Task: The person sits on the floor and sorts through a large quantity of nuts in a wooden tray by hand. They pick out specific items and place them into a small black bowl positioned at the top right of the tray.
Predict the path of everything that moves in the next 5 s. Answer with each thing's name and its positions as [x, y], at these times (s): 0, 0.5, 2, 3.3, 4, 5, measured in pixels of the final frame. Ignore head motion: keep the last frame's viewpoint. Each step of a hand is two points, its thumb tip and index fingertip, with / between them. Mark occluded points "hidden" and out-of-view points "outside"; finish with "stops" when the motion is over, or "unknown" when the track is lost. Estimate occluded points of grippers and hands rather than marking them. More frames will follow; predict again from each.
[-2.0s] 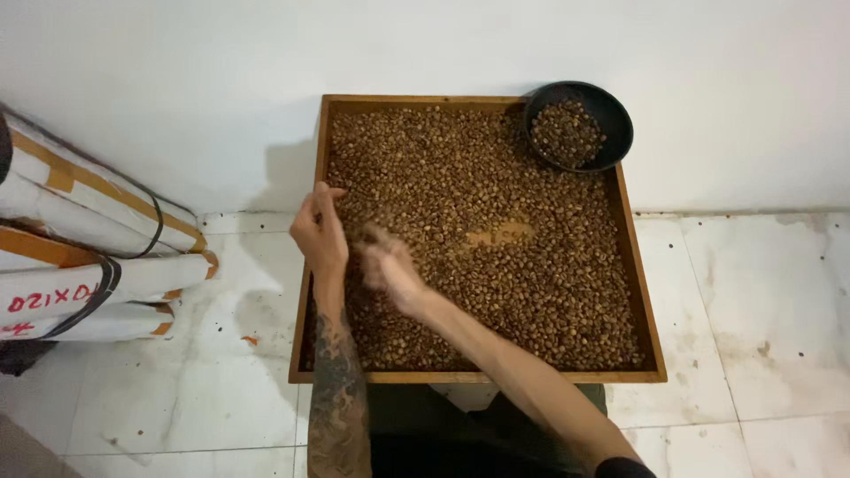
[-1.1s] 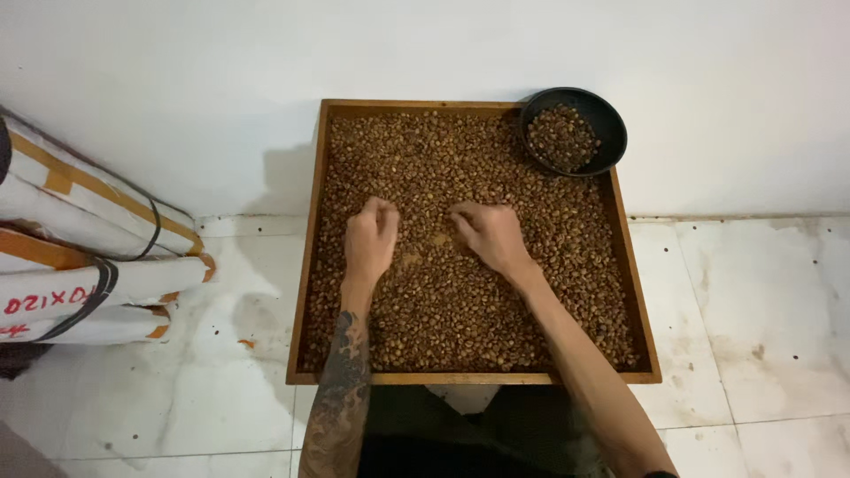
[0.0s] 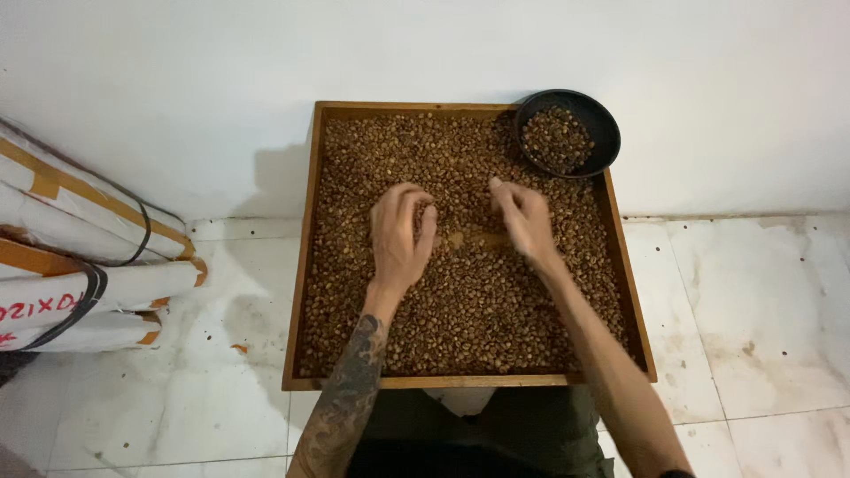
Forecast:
left hand: [431, 208]/[432, 203] [473, 202]/[433, 162] [407, 236]/[402, 225] [422, 241]/[427, 243] [429, 248]/[427, 236] [423, 232]/[420, 232]
right hand: [494, 178]/[494, 211] [555, 121]/[553, 119] [481, 235]/[483, 195] [496, 257]/[479, 263] [499, 272]/[487, 273] [450, 235]/[445, 226]

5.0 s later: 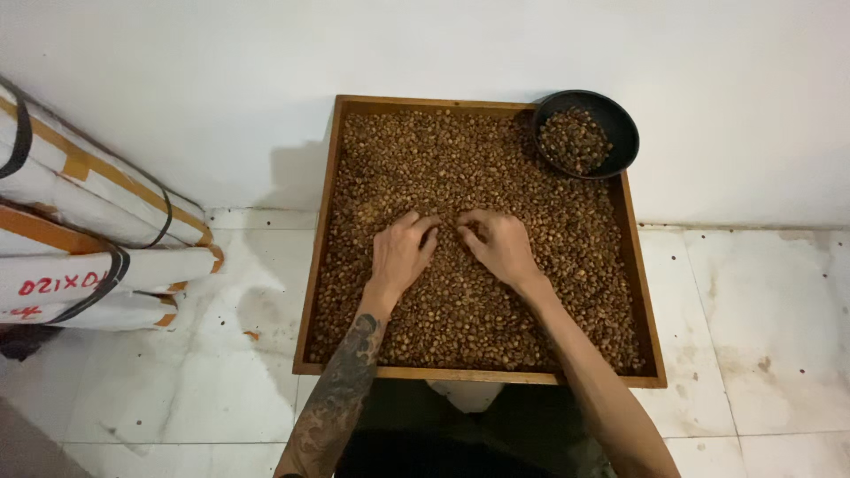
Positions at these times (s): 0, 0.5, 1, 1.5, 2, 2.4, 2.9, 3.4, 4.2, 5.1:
left hand: [435, 223]/[432, 224] [407, 204]/[417, 223] [408, 213]/[408, 210] [409, 216]/[405, 208] [405, 213]/[402, 206] [398, 207]/[393, 205] [402, 206]/[394, 213] [429, 220]/[421, 215] [401, 218]/[408, 226] [403, 232]/[395, 230]
right hand: [462, 228]/[457, 219] [500, 197]/[487, 200] [454, 183]/[454, 180] [443, 183]/[440, 176] [428, 149]/[422, 144] [439, 145]/[437, 150] [462, 225]/[463, 220] [485, 215]/[482, 215] [424, 247]/[420, 244] [462, 214]/[447, 215]

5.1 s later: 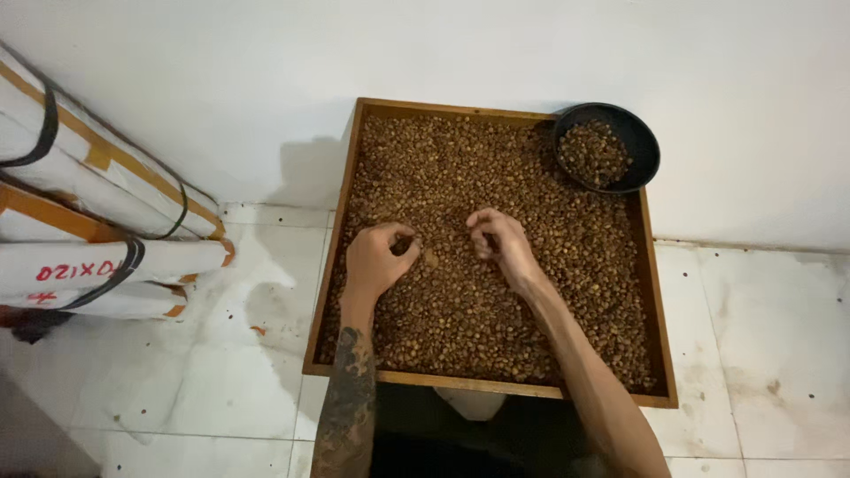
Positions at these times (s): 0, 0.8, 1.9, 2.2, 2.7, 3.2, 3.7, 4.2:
left hand: [420, 241]/[412, 238] [421, 236]/[414, 237] [580, 380]/[591, 327] [589, 289]/[589, 239] [433, 217]/[418, 195] [424, 221]/[431, 232] [500, 312]/[499, 309] [503, 306]/[506, 302]
right hand: [479, 226]/[465, 226] [480, 217]/[470, 220] [616, 117]/[595, 140] [617, 177]/[608, 161] [562, 294]/[581, 251] [543, 243]/[550, 245] [531, 327]/[528, 316] [566, 318]/[556, 308]

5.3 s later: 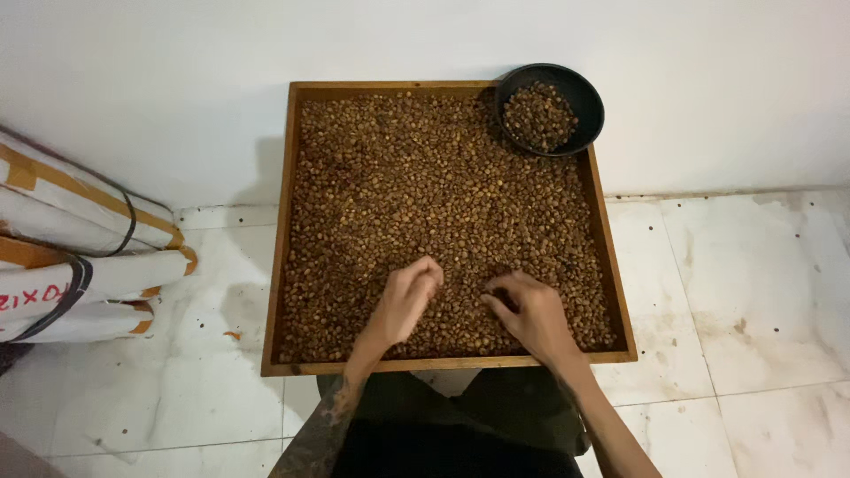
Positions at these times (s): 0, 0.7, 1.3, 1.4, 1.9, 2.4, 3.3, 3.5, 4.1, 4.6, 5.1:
left hand: [433, 273]/[443, 288] [431, 268]/[444, 282] [446, 280]/[448, 279] [456, 277]/[457, 276] [456, 263]/[458, 252] [419, 249]/[433, 265] [408, 259]/[421, 276] [425, 272]/[435, 286] [432, 264]/[436, 286] [475, 255]/[477, 261] [424, 207]/[385, 168]
right hand: [488, 295]/[486, 286] [488, 283]/[486, 273] [499, 275]/[491, 273] [488, 279]/[482, 271] [512, 254]/[503, 254] [475, 254]/[472, 247] [486, 291]/[485, 288] [495, 283]/[488, 278] [474, 268]/[475, 263] [513, 209]/[498, 229] [526, 92]/[516, 99]

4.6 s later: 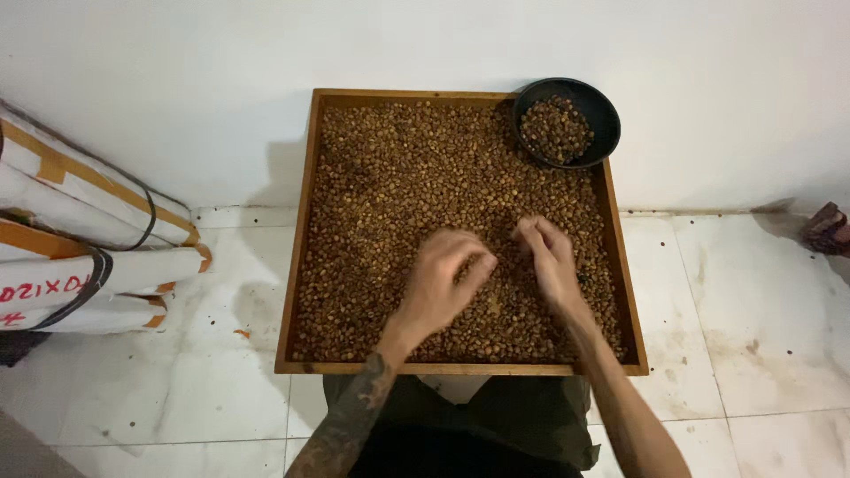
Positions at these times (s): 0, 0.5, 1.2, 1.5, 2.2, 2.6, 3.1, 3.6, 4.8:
left hand: [490, 258]/[492, 264] [440, 211]/[403, 172] [498, 286]/[499, 244] [402, 248]/[385, 217] [375, 248]/[374, 239] [377, 250]/[374, 245] [355, 242]/[362, 255] [353, 234]/[380, 256] [425, 283]/[429, 285]
right hand: [528, 216]/[512, 236] [545, 102]/[535, 109] [530, 243]/[555, 199] [440, 221]/[459, 174] [467, 278]/[471, 232] [440, 281]/[444, 276] [443, 285]/[435, 275] [476, 271]/[461, 267] [448, 304]/[442, 298]

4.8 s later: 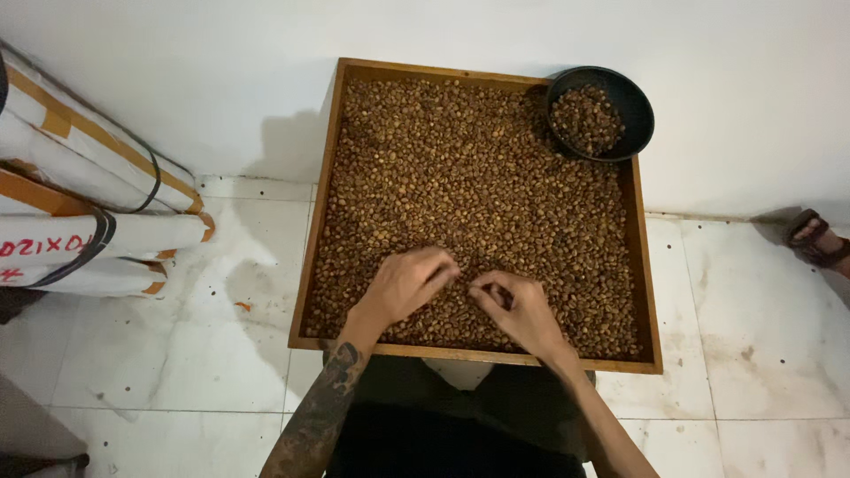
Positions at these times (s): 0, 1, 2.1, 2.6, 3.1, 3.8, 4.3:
left hand: [452, 269]/[454, 271] [387, 219]/[400, 241] [383, 218]/[388, 243] [372, 166]/[375, 173] [371, 137]/[385, 150] [447, 177]/[441, 183] [416, 157]/[423, 183]
right hand: [476, 292]/[469, 286] [463, 267]/[444, 265] [405, 197]/[402, 188] [471, 180]/[461, 183] [500, 186]/[507, 203] [478, 189]/[486, 194] [477, 140]/[482, 139]

